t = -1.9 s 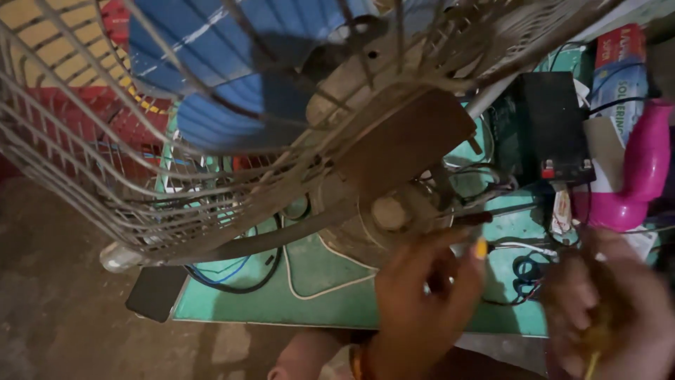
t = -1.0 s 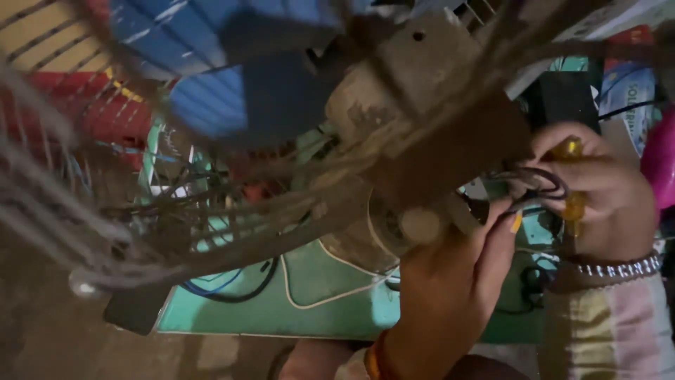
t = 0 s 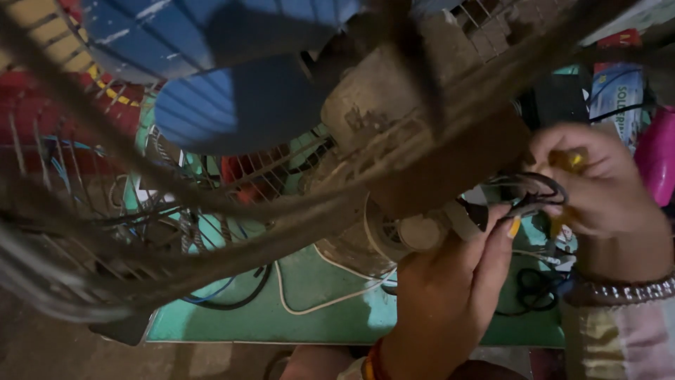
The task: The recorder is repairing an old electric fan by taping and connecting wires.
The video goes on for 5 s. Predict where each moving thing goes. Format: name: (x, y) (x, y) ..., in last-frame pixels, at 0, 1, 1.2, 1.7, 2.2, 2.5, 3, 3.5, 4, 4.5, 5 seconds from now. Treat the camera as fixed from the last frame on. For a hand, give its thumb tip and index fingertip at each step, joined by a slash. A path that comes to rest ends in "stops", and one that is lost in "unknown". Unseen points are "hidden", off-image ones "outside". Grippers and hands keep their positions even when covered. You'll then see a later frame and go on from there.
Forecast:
old electric fan with blue blades: (327, 127) (335, 132) (336, 131) (335, 131) (322, 131) (320, 135) (347, 137) (339, 148) (339, 136) stops
yellow screwdriver: (567, 174) (562, 290) (558, 292) (562, 279) (523, 294) (505, 288) (648, 242) (622, 239) (595, 236) (590, 231) (599, 228)
strip of black electrical tape: (525, 205) (514, 219) (515, 220) (514, 216) (506, 211) (504, 209) (534, 202) (529, 205) (536, 202) (536, 202) (538, 194)
left hand: (508, 234)/(501, 212) (496, 247)/(501, 213) (501, 251)/(505, 214) (498, 250)/(499, 214) (487, 243)/(493, 213) (486, 245)/(489, 211) (497, 236)/(495, 212) (511, 245)/(515, 211) (507, 230)/(516, 207) (508, 232)/(513, 207) (516, 234)/(505, 200)
right hand: (540, 173)/(533, 165) (518, 235)/(537, 228) (515, 231)/(535, 225) (518, 223)/(532, 229) (529, 223)/(515, 226) (517, 221)/(502, 214) (577, 218)/(580, 215) (528, 218)/(535, 195) (538, 215)/(548, 196) (539, 211)/(547, 198) (547, 204)/(554, 191)

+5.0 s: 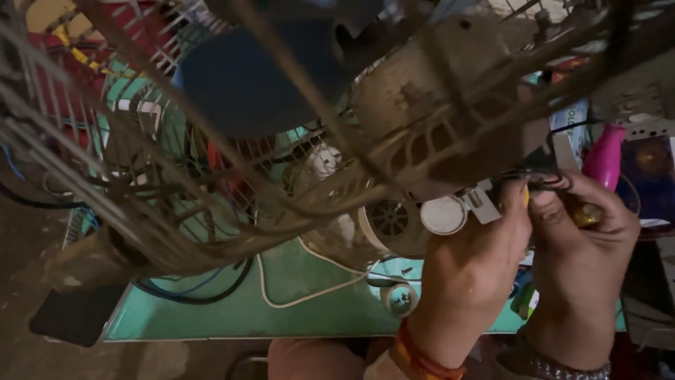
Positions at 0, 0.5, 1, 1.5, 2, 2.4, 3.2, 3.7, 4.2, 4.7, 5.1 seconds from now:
old electric fan with blue blades: (353, 116) (347, 112) (350, 112) (355, 111) (368, 122) (374, 128) (373, 128) (374, 129) (377, 129) (378, 127) (383, 127)
yellow screwdriver: (586, 214) (580, 214) (594, 221) (599, 226) (579, 274) (602, 268) (603, 256) (621, 273) (604, 256) (610, 253) (613, 257)
strip of black electrical tape: (540, 182) (539, 184) (538, 178) (532, 180) (530, 197) (542, 201) (545, 207) (550, 210) stops
left hand: (527, 216)/(521, 183) (524, 209)/(521, 188) (528, 212)/(522, 189) (516, 245)/(502, 203) (481, 239)/(495, 217) (489, 238)/(501, 214) (493, 241)/(500, 219) (513, 242)/(519, 212) (501, 244)/(508, 220) (510, 242)/(512, 218) (498, 250)/(520, 212)
right hand: (540, 193)/(545, 181) (535, 195)/(541, 183) (534, 186)/(548, 175) (534, 191)/(559, 168) (532, 209)/(546, 221) (550, 220)/(546, 222) (555, 220)/(549, 225) (552, 229)/(557, 223) (557, 237)/(546, 235) (560, 242)/(568, 271) (560, 244)/(570, 275)

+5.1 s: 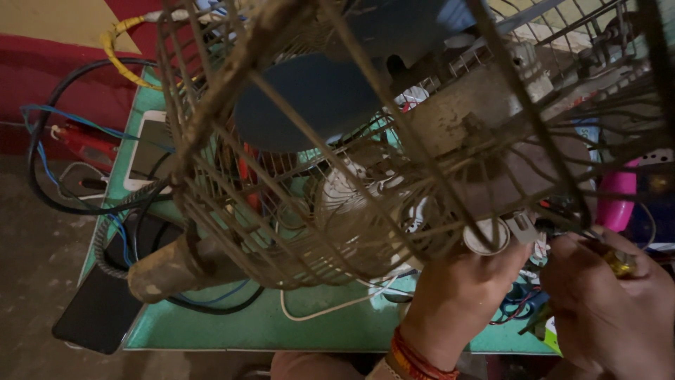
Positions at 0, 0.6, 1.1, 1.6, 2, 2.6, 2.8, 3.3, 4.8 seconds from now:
old electric fan with blue blades: (401, 137) (395, 139) (393, 145) (392, 146) (390, 146) (393, 146) (395, 144) (389, 142) (392, 128)
yellow screwdriver: (618, 264) (627, 274) (614, 277) (602, 267) (608, 274) (604, 273) (606, 271) (614, 278) (653, 293)
strip of black electrical tape: (559, 224) (558, 226) (546, 224) (542, 227) (541, 227) (540, 225) (542, 224) (546, 228) (549, 225)
left hand: (510, 255)/(532, 220) (525, 255)/(533, 230) (511, 252)/(513, 234) (517, 255)/(515, 245) (515, 244)/(512, 238) (513, 244)/(515, 234) (513, 245)/(514, 239) (513, 249)/(517, 237) (526, 252)/(518, 226)
right hand: (567, 251)/(577, 280) (557, 248)/(563, 246) (545, 247)/(552, 235) (548, 247)/(541, 237) (546, 255)/(549, 256) (551, 245)/(554, 243) (555, 236)/(559, 237) (555, 254)/(555, 247) (574, 253)/(603, 231)

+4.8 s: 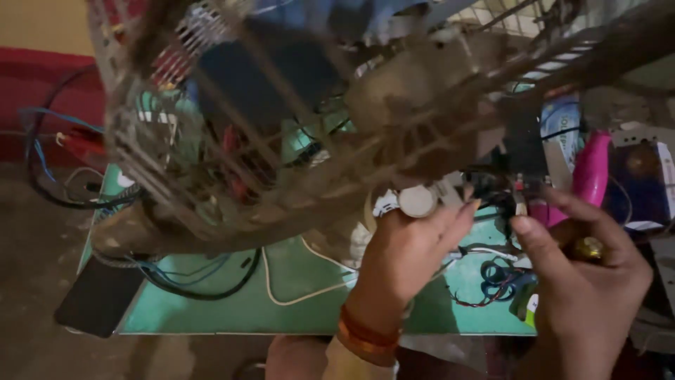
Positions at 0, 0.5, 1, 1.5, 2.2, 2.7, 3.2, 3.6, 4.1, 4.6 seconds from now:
old electric fan with blue blades: (348, 111) (363, 107) (376, 104) (365, 106) (360, 104) (365, 106) (364, 104) (366, 104) (355, 104) (358, 105)
yellow screwdriver: (586, 250) (586, 240) (591, 231) (551, 196) (601, 230) (603, 231) (586, 235) (568, 242) (545, 190) (533, 196)
strip of black electrical tape: (500, 197) (500, 197) (500, 197) (491, 193) (519, 191) (531, 185) (530, 182) (524, 183) (492, 188) (491, 182)
left hand: (473, 220)/(466, 196) (494, 223)/(494, 192) (495, 215)/(494, 191) (493, 217)/(488, 191) (490, 221)/(494, 189) (495, 217)/(503, 190) (496, 220)/(501, 192) (494, 221)/(501, 190) (484, 221)/(492, 192) (482, 217)/(492, 189)
right hand: (518, 219)/(545, 197) (524, 220)/(536, 212) (538, 204)/(543, 193) (509, 186)/(507, 174) (536, 205)/(542, 194) (547, 191)/(558, 188) (540, 188)/(552, 184) (534, 186)/(551, 189) (513, 180)/(512, 165) (489, 195)/(494, 178)

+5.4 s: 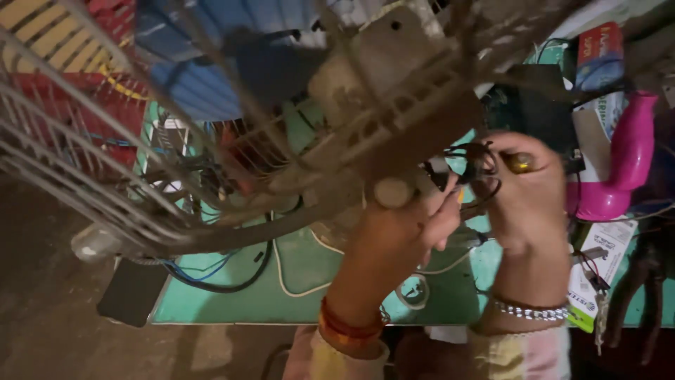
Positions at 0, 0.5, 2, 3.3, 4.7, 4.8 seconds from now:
old electric fan with blue blades: (314, 103) (322, 100) (346, 108) (339, 111) (327, 108) (326, 108)
yellow screwdriver: (519, 163) (554, 222) (537, 222) (562, 212) (519, 174) (520, 172)
strip of black electrical tape: (475, 167) (472, 173) (482, 168) (495, 163) stops
left hand: (453, 206)/(463, 187) (462, 204)/(466, 186) (462, 210)/(465, 182) (468, 208)/(470, 195) (457, 212)/(471, 189) (459, 210)/(470, 192)
right hand: (485, 152)/(490, 145) (481, 188)/(503, 173) (485, 173)/(505, 178) (516, 174)/(525, 173) (477, 172)/(486, 155) (479, 168)/(491, 148)

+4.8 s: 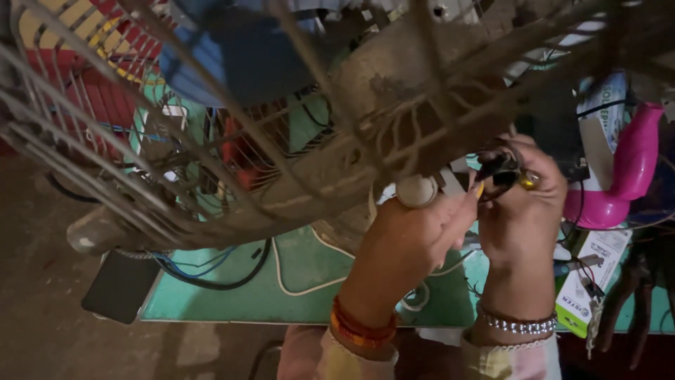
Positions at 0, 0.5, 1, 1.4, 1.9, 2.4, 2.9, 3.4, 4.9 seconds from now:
old electric fan with blue blades: (332, 106) (338, 105) (340, 102) (339, 106) (334, 104) (339, 107) (339, 107) (337, 107) (354, 113)
yellow screwdriver: (527, 180) (526, 173) (528, 171) (540, 181) (563, 193) (556, 239) (582, 242) (582, 252) (531, 251)
strip of black electrical tape: (499, 169) (497, 166) (500, 162) (501, 168) (501, 174) (489, 183) (513, 190) (508, 198) (487, 188)
left hand: (469, 218)/(480, 199) (473, 213)/(474, 207) (478, 211)/(473, 204) (472, 215)/(472, 208) (470, 213)/(473, 203) (464, 215)/(463, 206) (469, 214)/(468, 199) (468, 218)/(475, 201) (452, 235)/(457, 225)
right hand: (485, 175)/(499, 155) (487, 166)/(503, 154) (488, 160)/(506, 138) (497, 175)/(508, 166) (519, 180)/(523, 165) (490, 188)/(514, 192) (533, 215)/(540, 211) (526, 229)/(534, 225) (478, 213)/(484, 212)

